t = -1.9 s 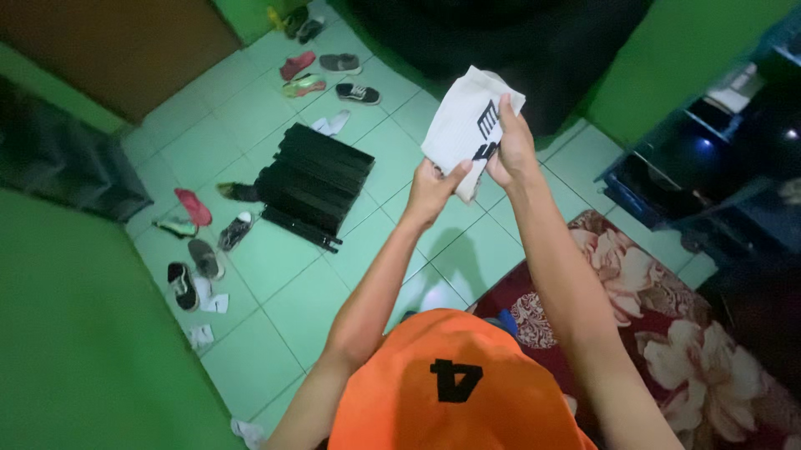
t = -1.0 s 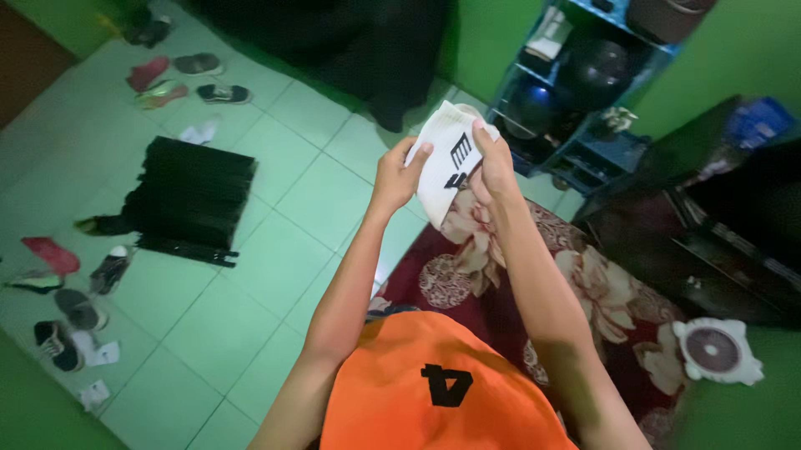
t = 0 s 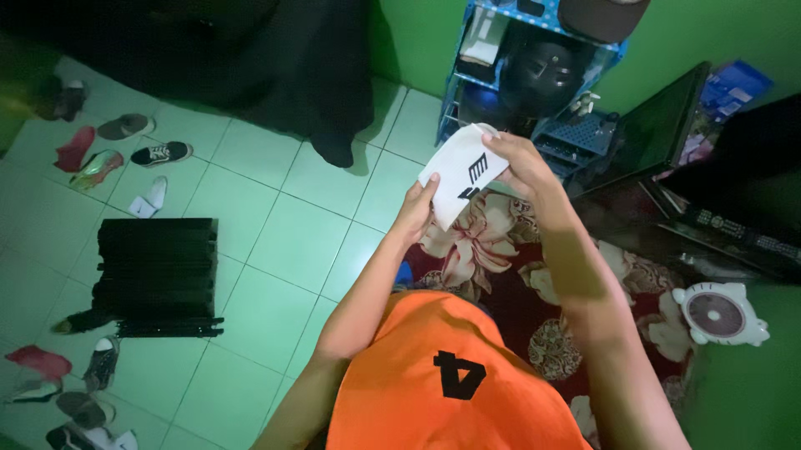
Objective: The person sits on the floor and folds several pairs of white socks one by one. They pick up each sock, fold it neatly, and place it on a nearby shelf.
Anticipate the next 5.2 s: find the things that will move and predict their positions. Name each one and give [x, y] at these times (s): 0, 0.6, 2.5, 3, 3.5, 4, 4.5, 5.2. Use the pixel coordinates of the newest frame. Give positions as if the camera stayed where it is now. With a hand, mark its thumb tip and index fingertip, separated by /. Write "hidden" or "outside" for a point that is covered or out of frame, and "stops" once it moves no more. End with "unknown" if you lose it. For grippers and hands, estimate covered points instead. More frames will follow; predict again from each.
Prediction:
folded white socks with black lettering: [462, 171] [490, 105] [461, 0] outside outside outside outside outside
left hand: [436, 176]/[446, 169] [466, 112]/[471, 111] [453, 12]/[450, 5] [455, 32]/outside [459, 37]/[455, 0] [464, 35]/outside [462, 49]/[451, 16] [403, 77]/[375, 67]
right hand: [487, 136]/[476, 137] [490, 72]/[489, 74] unknown

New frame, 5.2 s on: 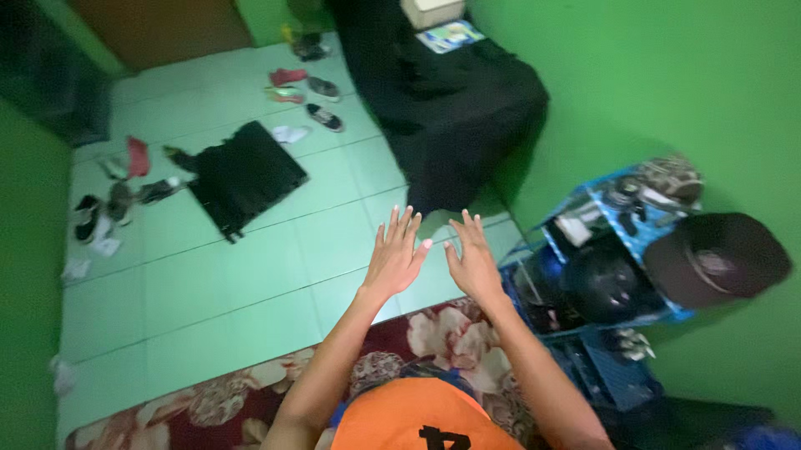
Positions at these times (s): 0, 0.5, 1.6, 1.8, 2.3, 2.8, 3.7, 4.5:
left hand: [427, 244]/[415, 216] [255, 270]/[234, 244] [156, 294]/[117, 287] [168, 284]/[121, 278] [169, 268]/[125, 257] [82, 309]/[31, 301] outside outside
right hand: [448, 245]/[453, 221] [297, 243]/[295, 222] [214, 238]/[200, 214] [221, 233]/[207, 208] [219, 228]/[208, 200] [121, 265]/[105, 238] outside outside

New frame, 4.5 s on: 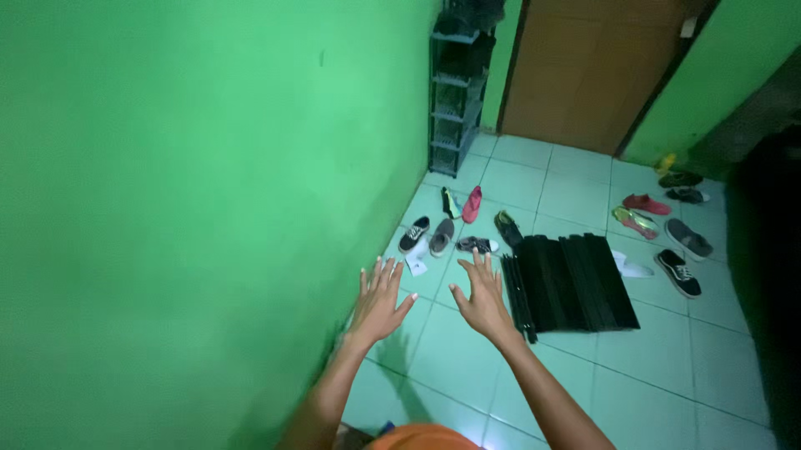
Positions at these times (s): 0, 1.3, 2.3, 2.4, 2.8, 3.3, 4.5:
white sock with black swoosh: [417, 259] [417, 259] [417, 259] [417, 259] [417, 259] [417, 259] [432, 271]
left hand: [415, 296]/[398, 263] [405, 227]/[405, 199] [398, 288]/[398, 275] [394, 292]/[394, 279] [388, 304]/[395, 290] [390, 298]/[393, 285] [422, 238]/[427, 235]
right hand: [453, 288]/[462, 262] [431, 229]/[446, 214] [415, 273]/[426, 264] [416, 275]/[426, 266] [411, 280]/[421, 272] [412, 282]/[422, 275] [417, 267]/[442, 258]

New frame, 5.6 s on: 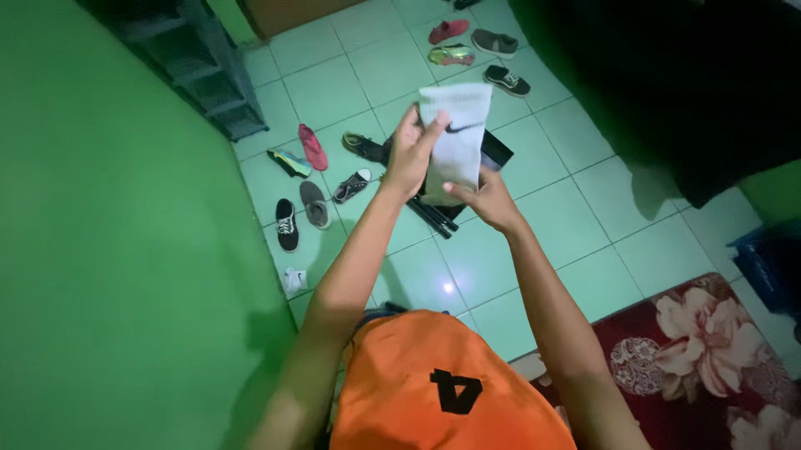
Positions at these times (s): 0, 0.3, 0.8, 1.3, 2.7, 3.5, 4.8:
white sock with black swoosh: [454, 141] [484, 106] [508, 42] [584, 52] outside outside [472, 1]
left hand: [443, 117]/[445, 102] [457, 50]/[449, 36] outside [544, 53]/[546, 61] outside outside outside
right hand: [448, 184]/[450, 169] [500, 164]/[493, 156] [534, 108]/[529, 113] [591, 45]/[578, 49] outside outside [510, 35]/[509, 40]

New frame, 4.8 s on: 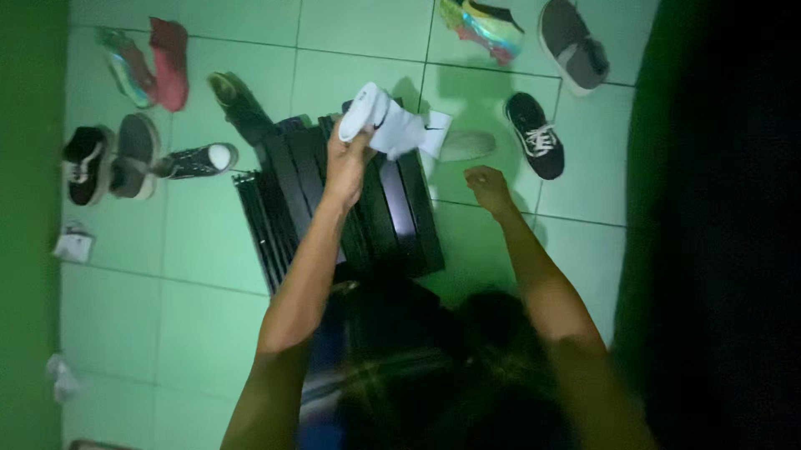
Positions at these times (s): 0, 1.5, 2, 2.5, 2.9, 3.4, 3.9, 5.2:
white sock with black swoosh: [382, 122] [465, 267] outside outside outside outside outside outside
white sock with black swoosh: [453, 141] [526, 296] outside outside outside outside outside outside
left hand: [370, 130]/[367, 115] [471, 246]/[487, 236] outside outside outside outside outside unknown
right hand: [468, 176]/[467, 177] [548, 346]/[583, 299] outside outside outside outside outside outside

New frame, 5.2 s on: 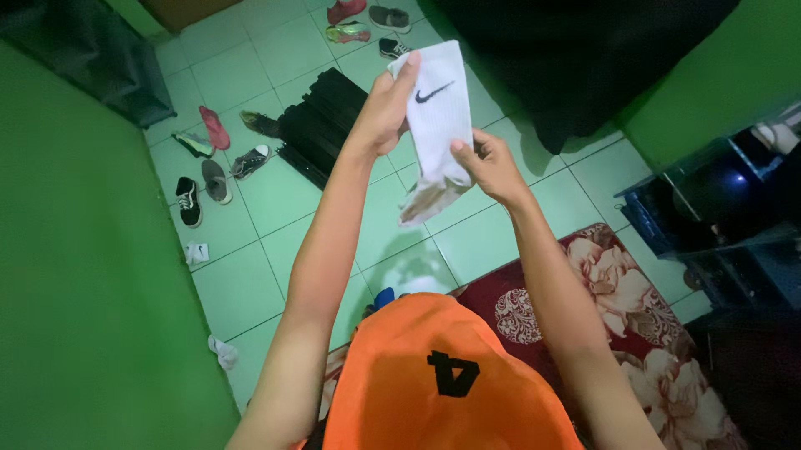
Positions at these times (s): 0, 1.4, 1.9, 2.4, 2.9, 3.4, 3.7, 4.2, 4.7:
white sock with black swoosh: [437, 129] [477, 128] [482, 129] [476, 132] [483, 122] [451, 153] [441, 152] [439, 164] [464, 173]
white sock with black swoosh: [441, 129] [477, 128] [482, 129] [476, 132] [485, 125] [451, 153] [441, 152] [439, 164] [464, 173]
left hand: [415, 58]/[439, 66] [458, 166]/[454, 133] [455, 162]/[448, 134] [439, 162]/[447, 133] [455, 177]/[429, 140] [447, 124]/[452, 125] [434, 117]/[434, 124] [424, 119]/[427, 130] [418, 151]/[422, 119]
right hand: [453, 145]/[446, 142] [495, 121]/[489, 125] [499, 130]/[499, 140] [510, 135]/[505, 128] [491, 124]/[509, 110] [476, 141]/[481, 123] [471, 155]/[468, 159] [455, 166]/[452, 160] [502, 142]/[486, 143]

